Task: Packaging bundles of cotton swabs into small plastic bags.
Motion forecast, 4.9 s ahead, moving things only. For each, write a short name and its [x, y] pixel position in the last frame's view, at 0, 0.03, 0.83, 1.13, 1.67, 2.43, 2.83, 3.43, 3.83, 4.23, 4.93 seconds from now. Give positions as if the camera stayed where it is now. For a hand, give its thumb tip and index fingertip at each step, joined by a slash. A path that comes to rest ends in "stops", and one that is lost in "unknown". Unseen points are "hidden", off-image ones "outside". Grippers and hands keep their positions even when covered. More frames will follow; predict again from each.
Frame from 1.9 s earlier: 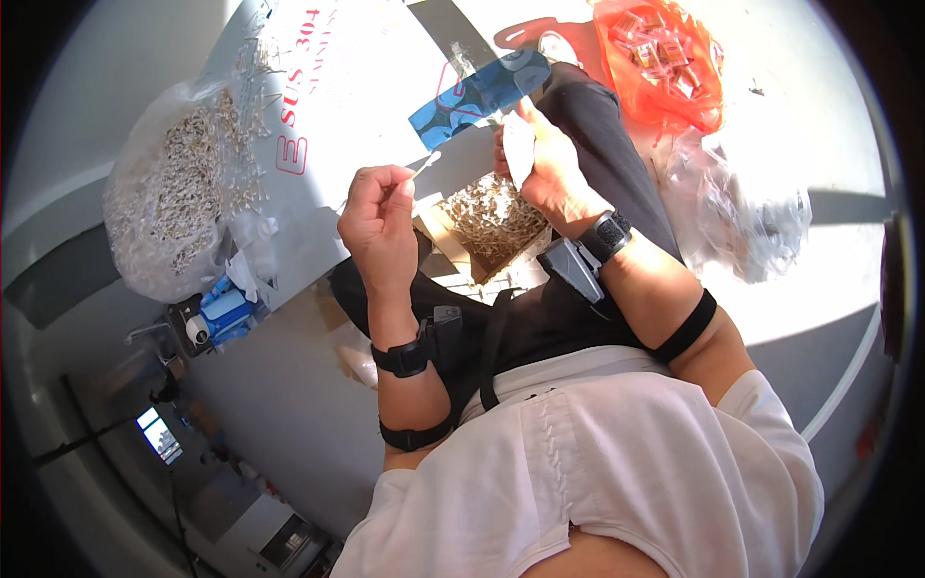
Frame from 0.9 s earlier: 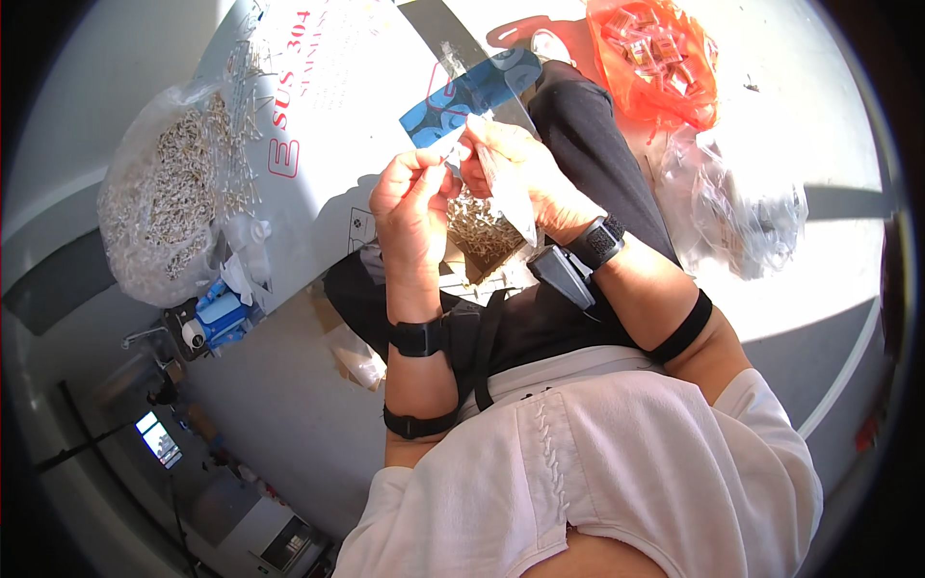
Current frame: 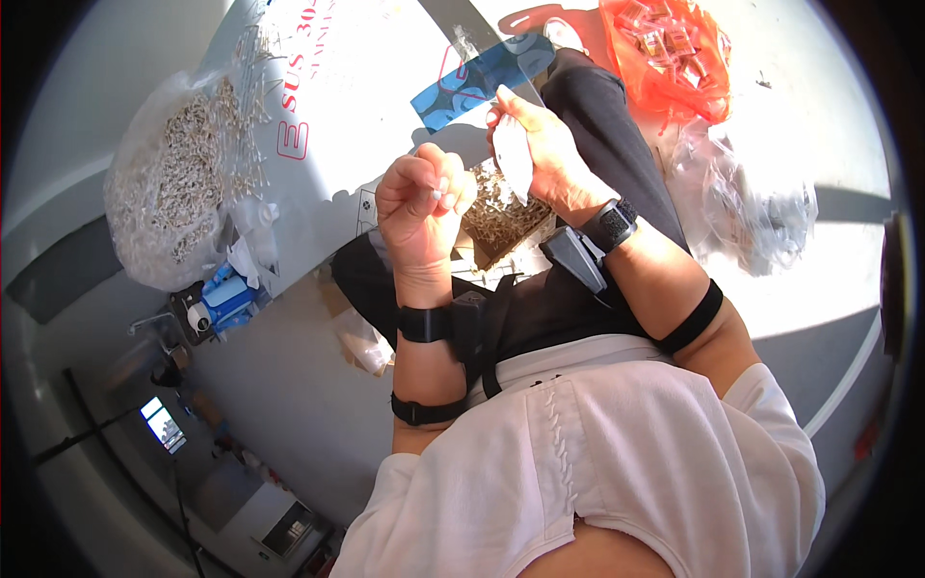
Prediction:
small plastic bag of cotton swabs: [512, 156] [511, 157] [492, 153] [487, 152] [485, 152] [495, 148] [500, 153] [497, 146] [493, 150] [492, 151] [476, 150]
single cotton swab: [437, 192] [436, 193] [454, 173] [464, 160] [463, 154] [465, 140] [467, 143] [469, 146] [467, 141] [467, 147] [447, 144]
left hand: [441, 197]/[428, 194] [440, 199]/[427, 196] [434, 187]/[442, 176] [439, 176]/[448, 154] [441, 173]/[449, 161] [453, 157]/[456, 137] [474, 156]/[471, 149] [459, 156]/[457, 141] [469, 146]/[465, 144] [470, 149]/[464, 146] [448, 144]/[445, 144]

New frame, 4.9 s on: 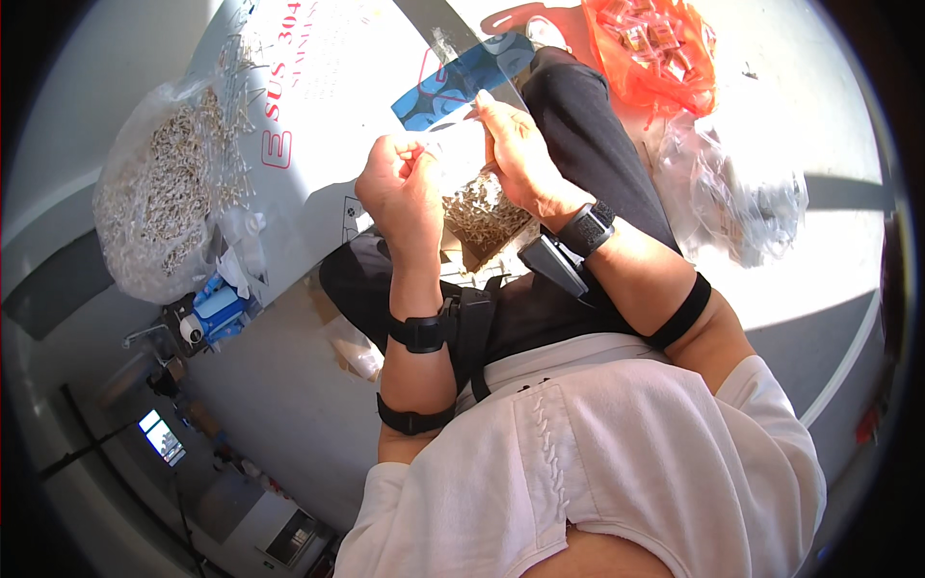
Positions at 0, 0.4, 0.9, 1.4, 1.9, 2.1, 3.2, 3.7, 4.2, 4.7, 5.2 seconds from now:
small plastic bag of cotton swabs: [458, 152] [449, 145] [421, 148] [412, 141] [396, 145] [418, 162] [434, 160] [437, 159] [437, 161] [438, 153] [443, 147]
left hand: [428, 147]/[426, 147] [422, 144]/[420, 155] [378, 148]/[377, 158] [383, 144]/[378, 135] [386, 158]/[401, 155] [387, 172]/[402, 158] [407, 171]/[416, 147] [420, 164]/[427, 138] [424, 169]/[429, 143] [420, 158]/[432, 138] [420, 160]/[427, 156]
right hand: [478, 100]/[466, 123] [482, 95]/[468, 120] [514, 78]/[490, 99] [509, 83]/[486, 104] [389, 190]/[383, 122] [398, 181]/[386, 129] [414, 180]/[408, 147] [418, 176]/[413, 148] [418, 184]/[412, 151] [421, 174]/[418, 145] [452, 121]/[425, 117]

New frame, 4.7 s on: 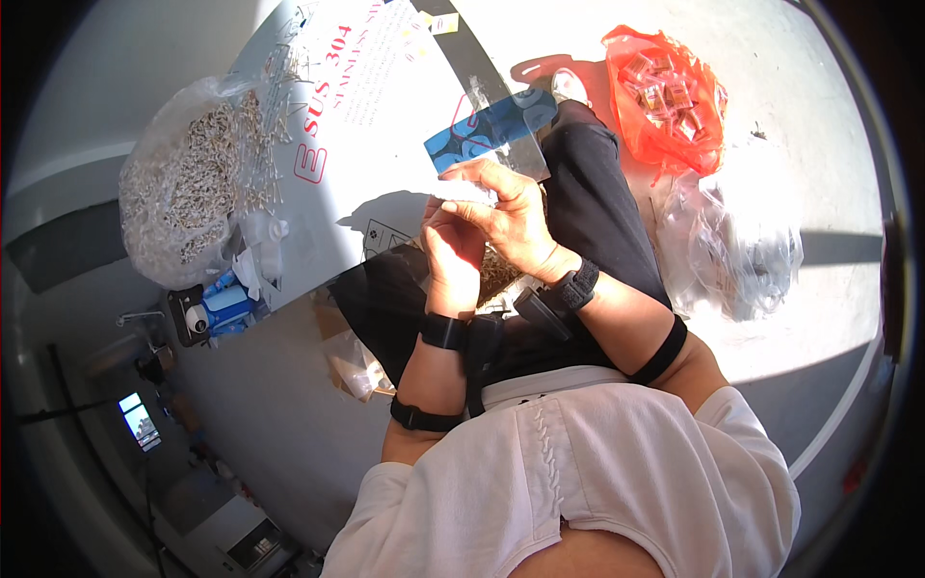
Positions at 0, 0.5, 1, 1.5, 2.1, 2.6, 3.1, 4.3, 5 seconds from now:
small plastic bag of cotton swabs: [462, 192] [467, 187] [472, 185] [478, 181] [460, 178] [470, 181] [478, 176] [493, 172] [505, 175]
single cotton swab: hidden hidden hidden hidden hidden [425, 179] [432, 173] [467, 170] [480, 177]
left hand: [445, 194]/[458, 177] [444, 196]/[451, 192] [433, 190]/[442, 193] [431, 189]/[439, 190] [433, 189]/[438, 190] [430, 182]/[438, 192] [435, 176]/[441, 187] [462, 180]/[467, 191] [477, 182]/[478, 195]
right hand: [447, 209]/[447, 182] [480, 165]/[455, 158] [493, 150]/[458, 154] [504, 138]/[464, 152] [467, 184]/[445, 159] [494, 145]/[490, 169] [505, 135]/[497, 162] [505, 139]/[491, 161] [508, 136]/[486, 155]

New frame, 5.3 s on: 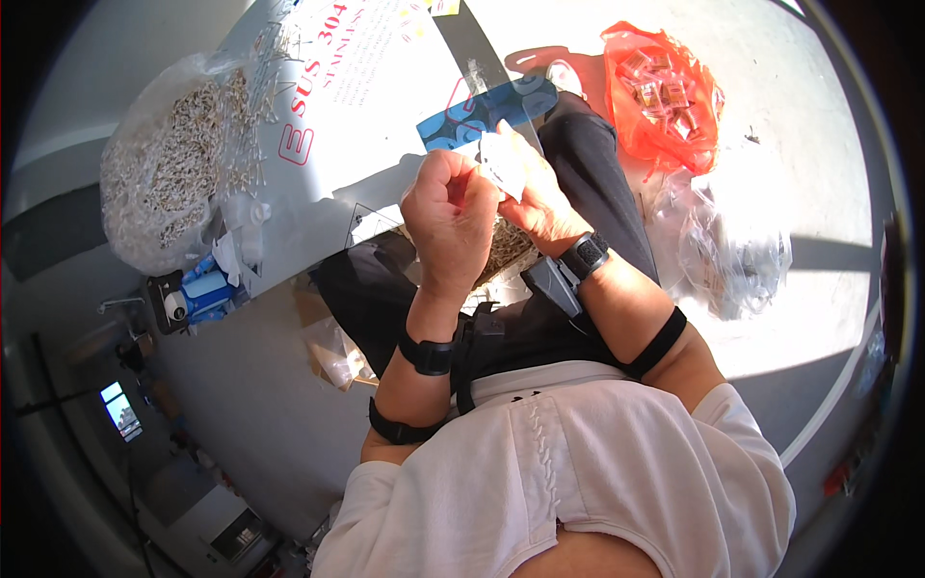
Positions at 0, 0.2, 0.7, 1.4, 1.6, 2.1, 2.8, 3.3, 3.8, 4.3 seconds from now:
small plastic bag of cotton swabs: [503, 163] [506, 161] [507, 150] [506, 139] [507, 139] [504, 151] [470, 151] [345, 143] [420, 168] [446, 167]
left hand: [477, 173]/[477, 185] [489, 173]/[477, 181] [500, 166]/[489, 169] [510, 164]/[504, 144] [516, 168]/[510, 148] [515, 172]/[483, 167] [418, 146]/[424, 169] [331, 156]/[335, 165] [378, 158]/[373, 176] [426, 172]/[426, 171]
right hand: [509, 121]/[484, 138] [513, 121]/[487, 136] [481, 165]/[472, 152] [474, 168]/[471, 150] [476, 171]/[474, 152] [502, 129]/[479, 135] [539, 116]/[491, 133] [523, 136]/[449, 154] [519, 134]/[442, 150] [436, 193]/[431, 153]

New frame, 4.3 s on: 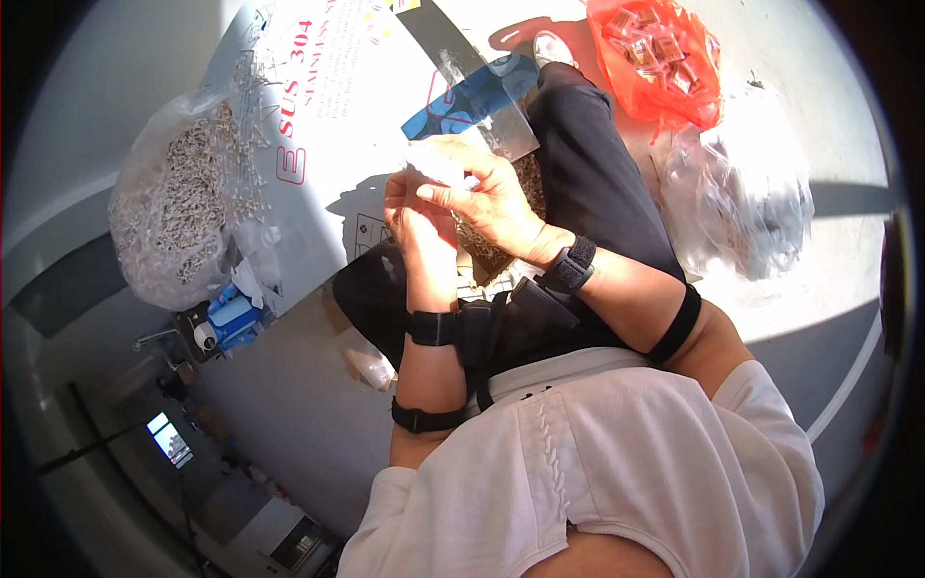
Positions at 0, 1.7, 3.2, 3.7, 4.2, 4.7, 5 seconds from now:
left hand: [417, 173]/[417, 172] [431, 184]/[417, 164] [433, 171]/[425, 146] [419, 161]/[436, 148] [434, 175]/[424, 151] [434, 184]/[413, 153] [437, 185]/[412, 149]
right hand: [427, 196]/[414, 156] [439, 184]/[432, 158] [444, 177]/[436, 153] stops

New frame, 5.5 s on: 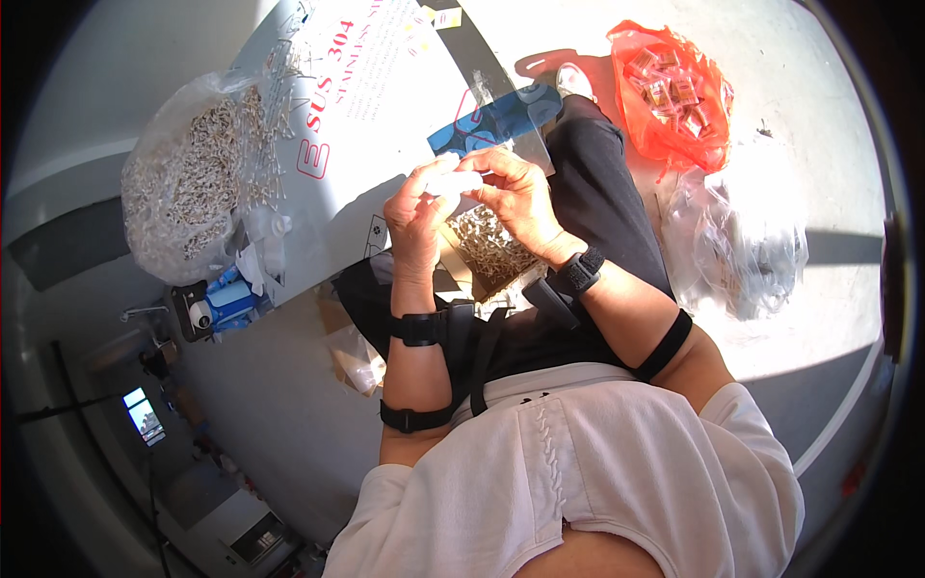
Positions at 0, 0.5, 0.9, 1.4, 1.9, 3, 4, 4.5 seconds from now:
small plastic bag of cotton swabs: [454, 182] [454, 183] [454, 184] [455, 177] [455, 173] [416, 262] [363, 326] [356, 355]
left hand: [449, 196]/[448, 161] [445, 187]/[462, 179] [451, 189]/[455, 174] [462, 189]/[453, 166] [460, 186]/[452, 169] [422, 270]/[409, 253] [377, 332]/[354, 318] [369, 361]/[345, 346]
right hand: [466, 187]/[460, 170] [462, 190]/[461, 171] [463, 189]/[458, 172] [463, 189]/[462, 175] [463, 187]/[461, 178] [426, 242]/[416, 248] [383, 324]/[362, 314] [379, 357]/[354, 344]

